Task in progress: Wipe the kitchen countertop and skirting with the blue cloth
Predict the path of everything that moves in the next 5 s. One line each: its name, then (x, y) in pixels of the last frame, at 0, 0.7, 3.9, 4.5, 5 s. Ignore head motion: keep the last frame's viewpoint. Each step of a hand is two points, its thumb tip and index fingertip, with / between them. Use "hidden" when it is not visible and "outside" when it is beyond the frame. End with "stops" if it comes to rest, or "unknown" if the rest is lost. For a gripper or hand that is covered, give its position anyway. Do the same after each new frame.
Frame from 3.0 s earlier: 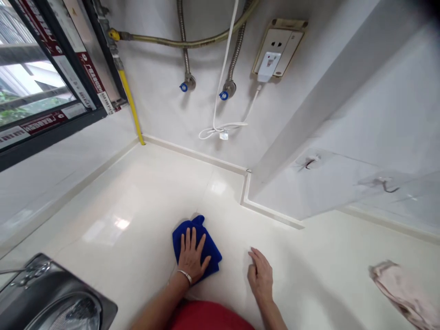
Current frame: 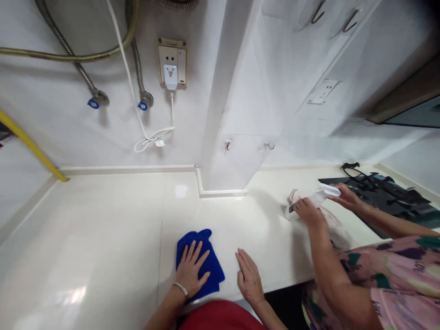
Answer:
blue cloth: (199, 263) (128, 238) hidden hidden hidden
left hand: (204, 272)/(208, 251) (143, 228)/(133, 228) unknown
right hand: (244, 273)/(237, 255) (243, 273)/(236, 253) (237, 265)/(237, 247) (237, 268)/(235, 251) (236, 268)/(234, 252)

